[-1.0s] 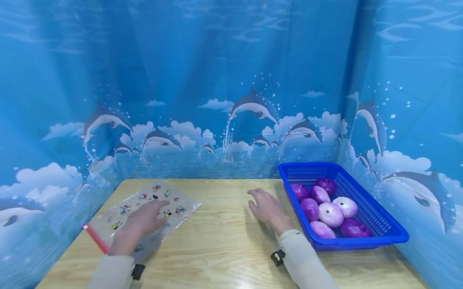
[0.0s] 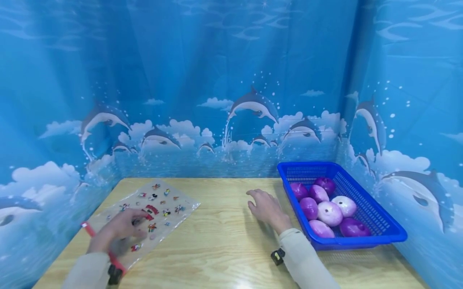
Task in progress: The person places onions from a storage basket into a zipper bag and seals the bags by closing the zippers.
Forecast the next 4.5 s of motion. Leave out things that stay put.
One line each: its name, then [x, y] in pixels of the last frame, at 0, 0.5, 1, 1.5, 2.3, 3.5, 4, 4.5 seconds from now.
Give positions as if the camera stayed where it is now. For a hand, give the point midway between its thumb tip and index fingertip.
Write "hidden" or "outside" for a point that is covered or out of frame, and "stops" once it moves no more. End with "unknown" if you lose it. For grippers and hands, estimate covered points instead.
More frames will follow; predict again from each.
clear zipper bag with cartoon print and red zip: [140, 222] [142, 223] [143, 222] [148, 220] [170, 217] [176, 222] [177, 222] [180, 225]
left hand: [148, 225] [148, 228] [148, 230] [158, 219] [180, 211] [186, 223] [188, 223] [189, 226]

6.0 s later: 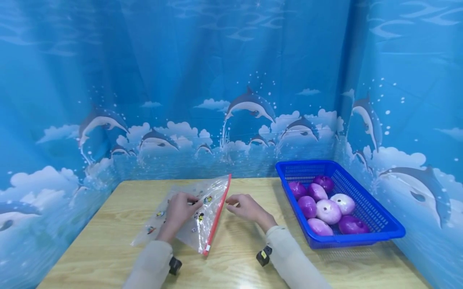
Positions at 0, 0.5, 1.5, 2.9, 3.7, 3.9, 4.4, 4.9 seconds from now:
clear zipper bag with cartoon print and red zip: [190, 215] [192, 216] [192, 220] [191, 222] [195, 211] [197, 208] [197, 213] [198, 217]
left hand: [201, 203] [205, 205] [220, 205] [224, 207] [219, 195] [215, 188] [214, 192] [214, 194]
right hand: [225, 205] [224, 207] [228, 211] [226, 209] [227, 215] [228, 218] [229, 218] [231, 210]

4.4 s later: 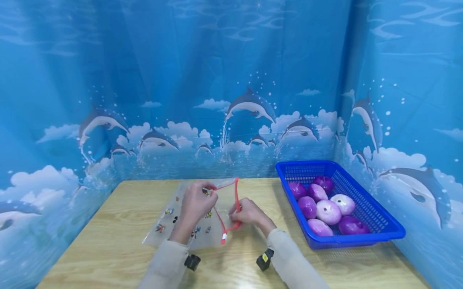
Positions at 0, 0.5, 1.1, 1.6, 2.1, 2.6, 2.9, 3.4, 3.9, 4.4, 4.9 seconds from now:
clear zipper bag with cartoon print and red zip: [197, 214] [198, 217] [202, 221] [205, 222] [209, 222] [210, 224] stops
left hand: [214, 192] [214, 194] [214, 198] [214, 197] [213, 196] [216, 200] stops
right hand: [229, 218] [231, 210] [233, 207] [235, 206] [240, 206] stops

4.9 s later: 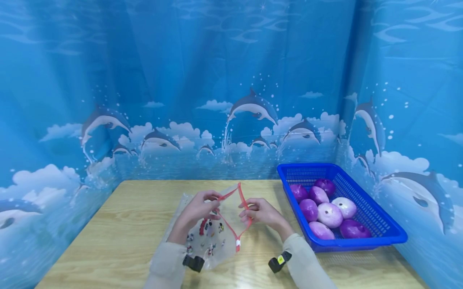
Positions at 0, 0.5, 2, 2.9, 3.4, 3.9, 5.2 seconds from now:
left hand: [221, 201] [217, 199] [213, 196] [214, 198] stops
right hand: [242, 210] [242, 211] [244, 211] [240, 212] [240, 210] [240, 209] [262, 185]

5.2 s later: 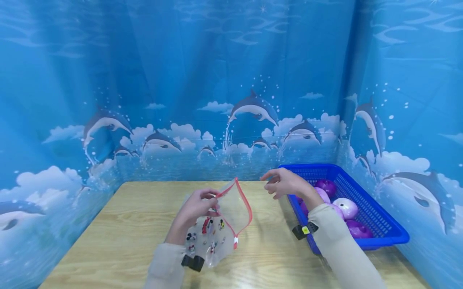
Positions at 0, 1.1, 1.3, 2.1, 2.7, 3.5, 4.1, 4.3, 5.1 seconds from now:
purple onion: [305, 209] [305, 209] [305, 209] [311, 211] [309, 193] [278, 194] [265, 197] [261, 198] [248, 201]
right hand: [263, 185] [302, 196] [305, 200] [305, 208] [305, 189] [274, 190] [261, 193] [257, 195] [245, 198]

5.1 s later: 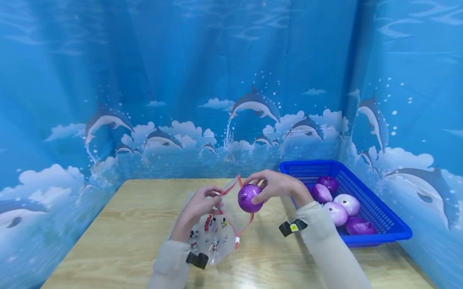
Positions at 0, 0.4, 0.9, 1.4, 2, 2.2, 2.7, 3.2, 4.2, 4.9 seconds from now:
purple onion: [250, 198] [247, 199] [244, 198] [226, 206] stops
left hand: [222, 197] [222, 196] [219, 191] stops
right hand: [247, 195] [244, 195] [240, 194] [239, 193] [245, 189] [249, 188] [265, 186] [286, 185] [302, 186] [299, 187]

